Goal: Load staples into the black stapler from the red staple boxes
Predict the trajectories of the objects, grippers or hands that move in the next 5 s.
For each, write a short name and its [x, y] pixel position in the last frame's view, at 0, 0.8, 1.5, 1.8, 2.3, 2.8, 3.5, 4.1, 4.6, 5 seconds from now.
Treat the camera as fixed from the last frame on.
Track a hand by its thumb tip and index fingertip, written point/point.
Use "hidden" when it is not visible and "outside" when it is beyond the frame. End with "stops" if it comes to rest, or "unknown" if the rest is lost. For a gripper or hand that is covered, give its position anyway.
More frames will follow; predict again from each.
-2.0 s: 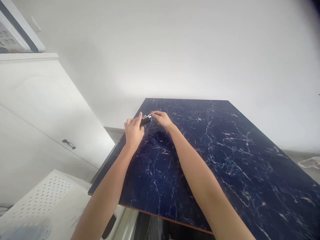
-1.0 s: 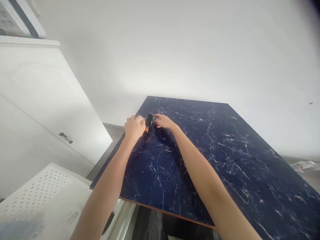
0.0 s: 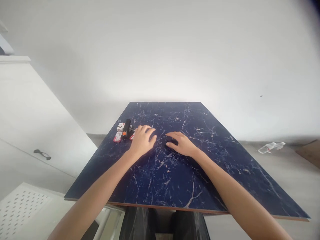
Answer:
black stapler with orange button: [126, 128] [126, 128] [126, 128] [132, 129] [161, 145] [162, 139] [165, 142] stops
red and white staple box: [133, 137] [133, 137] [133, 137] [140, 136] [160, 155] [162, 153] stops
red and white staple box: [118, 137] [118, 137] [123, 139] [125, 140] hidden hidden hidden [146, 141] stops
small white printed box: [121, 127] [121, 127] [121, 127] [127, 126] [159, 135] [159, 133] [157, 130] stops
left hand: [155, 136]/[155, 130] [168, 152]/[171, 143] [122, 126]/[120, 125] [130, 127]/[130, 122] [154, 134]/[157, 131] [156, 141]/[160, 136] [160, 146]/[160, 133] [148, 130]/[150, 129] [150, 133]/[153, 135] [157, 137]/[160, 137]
right hand: [168, 144]/[165, 134] [167, 154]/[165, 137] [166, 151]/[165, 139] [166, 150]/[165, 139] [173, 146]/[168, 134] [171, 148]/[168, 140] [170, 146]/[175, 146] [182, 145]/[176, 138] [188, 139]/[190, 139] [179, 143]/[179, 142]

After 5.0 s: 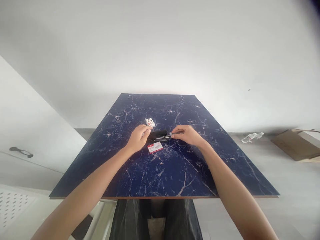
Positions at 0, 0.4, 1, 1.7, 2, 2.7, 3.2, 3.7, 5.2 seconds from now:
black stapler with orange button: [158, 136] [159, 136] [155, 134] [171, 135] [166, 137] stops
red and white staple box: [138, 135] [138, 135] [138, 135] [138, 135] [138, 135] [142, 138] [158, 142] stops
small white printed box: [150, 123] [150, 123] [150, 123] [150, 123] [150, 123] [150, 123] [150, 123] [150, 123] [158, 132]
left hand: [150, 130]/[153, 130] [152, 132]/[155, 132] [153, 141]/[152, 130] [161, 144]/[159, 135] [159, 150]/[160, 132] [141, 144]/[143, 131] [157, 150]/[158, 134] [162, 150]/[161, 130] [156, 152]/[158, 128]
right hand: [172, 136]/[172, 135] [170, 139]/[169, 139] [170, 139]/[166, 135] [172, 131]/[174, 124] [168, 134]/[168, 123] [166, 135]/[164, 126] [166, 135]/[164, 126] [167, 135]/[165, 128] [165, 136]/[164, 131]

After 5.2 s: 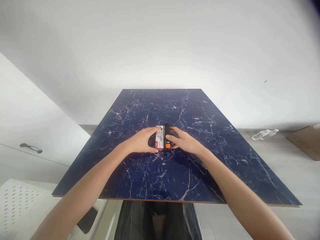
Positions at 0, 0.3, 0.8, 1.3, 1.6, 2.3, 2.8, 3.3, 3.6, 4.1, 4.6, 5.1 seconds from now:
black stapler with orange button: [167, 136] [181, 134] [224, 119] [226, 127] [226, 127] [226, 127] [226, 127] [226, 127] [226, 127] [225, 123] [188, 118] [123, 120]
red and white staple box: [159, 148] [173, 144] [216, 130] [215, 132] [215, 132] [215, 132] [215, 132] [215, 132] [215, 132] [215, 132] [179, 131] [152, 130]
red and white staple box: [159, 141] [172, 138] [217, 126] [215, 128] [215, 128] [215, 128] [215, 128] [215, 128] [215, 128] [215, 128] [179, 126] [151, 125]
small white printed box: [160, 130] [171, 127] [217, 119] [210, 121] [210, 121] [210, 121] [210, 121] [210, 121] [210, 121] [210, 121] [177, 119] [119, 116]
left hand: [158, 151]/[160, 126] [173, 148]/[175, 125] [218, 138]/[219, 117] [168, 135]/[169, 130] [168, 142]/[170, 135] [167, 143]/[168, 135] [168, 144]/[169, 135] [167, 141]/[161, 145] [168, 141]/[158, 148] [164, 137]/[165, 138] [159, 129]/[159, 123] [114, 117]/[122, 120]
right hand: [168, 135]/[166, 129] [180, 124]/[178, 127] [226, 117]/[222, 116] [187, 120]/[185, 114] [166, 140]/[162, 135] [166, 142]/[162, 136] [166, 142]/[162, 135] [177, 124]/[181, 134] [206, 113]/[204, 120] [225, 117]/[231, 115] [184, 120]/[187, 116] [122, 115]/[129, 118]

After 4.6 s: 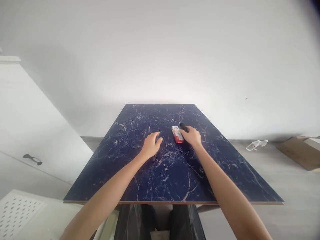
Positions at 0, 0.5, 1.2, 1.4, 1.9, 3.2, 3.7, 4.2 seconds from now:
black stapler with orange button: [185, 129] [130, 131] [138, 127] [137, 127] [130, 125] [132, 130] stops
red and white staple box: [178, 139] [153, 139] [122, 139] stops
red and white staple box: [178, 135] [154, 135] [121, 134] hidden hidden [119, 128] [117, 135] [118, 135]
small white printed box: [175, 129] [127, 127] stops
left hand: [161, 138]/[160, 133] [122, 128]/[127, 131] [133, 136]/[141, 130] [137, 133]/[142, 131] [129, 130]/[130, 121] [123, 128]/[120, 128] [118, 133]/[114, 135] [143, 129]/[143, 124]
right hand: [182, 130]/[184, 127] [129, 126]/[134, 129] [143, 116]/[143, 116] [146, 119]/[143, 120] [136, 116]/[134, 124] [135, 124]/[137, 126] [137, 123]/[143, 121] [165, 144]/[170, 125]

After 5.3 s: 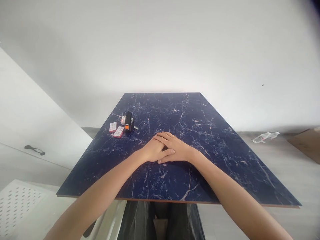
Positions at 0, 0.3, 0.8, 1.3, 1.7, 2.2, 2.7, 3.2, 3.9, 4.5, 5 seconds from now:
black stapler with orange button: [129, 121] [129, 121] [129, 121] [129, 121] [129, 121] [129, 121] [130, 121] [153, 131] [163, 139] [162, 136] [161, 136]
red and white staple box: [119, 132] [119, 132] [119, 132] [119, 132] [119, 132] [119, 132] [126, 138] [137, 146] hidden hidden [140, 147]
small white printed box: [123, 120] [123, 120] [123, 120] [123, 120] [123, 120] [123, 120] [125, 120] [150, 125] [157, 131] stops
silver strip of staples: [136, 128] [136, 128] [136, 128] [136, 128] [136, 128] [136, 128] [136, 128] [157, 139] [165, 151] [164, 151] [174, 132]
left hand: [175, 151]/[175, 144] [174, 150]/[177, 142] [170, 154]/[170, 132] [167, 155]/[167, 130] [166, 157]/[166, 132] [154, 133]/[154, 125] [132, 123]/[131, 118] [151, 137]/[155, 130] [158, 146]/[159, 131] [153, 133]/[154, 129] [150, 129]/[151, 129]
right hand: [160, 164]/[153, 137] [159, 163]/[154, 134] [163, 161]/[161, 130] [166, 161]/[164, 127] [165, 162]/[163, 132] [165, 158]/[162, 134] [161, 153]/[160, 136] [165, 144]/[162, 135] [172, 143]/[171, 140] [165, 152]/[164, 152] [175, 134]/[175, 132]

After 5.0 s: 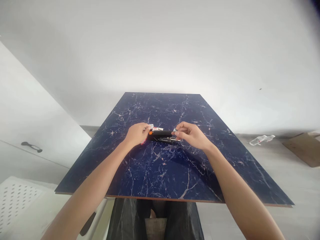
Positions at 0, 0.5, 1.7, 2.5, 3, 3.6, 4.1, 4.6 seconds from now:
black stapler with orange button: [161, 135] [161, 136] [161, 136] [161, 136] [161, 135] [160, 135] [160, 134] [170, 138]
silver strip of staples: [174, 132] [174, 138] [173, 138] [172, 139] [173, 137] hidden hidden hidden
left hand: [150, 128]/[151, 128] [151, 127]/[152, 127] [153, 130]/[155, 132] [156, 137]/[156, 132] [156, 138]/[156, 132] [155, 140]/[156, 132] [156, 141]/[153, 136] [165, 150]/[164, 142]
right hand: [175, 133]/[175, 132] [177, 139]/[179, 139] [176, 141]/[177, 141] [175, 139]/[174, 140] [177, 138]/[176, 139] [178, 138]/[180, 138] [169, 153]/[169, 149] [175, 146]/[178, 143]

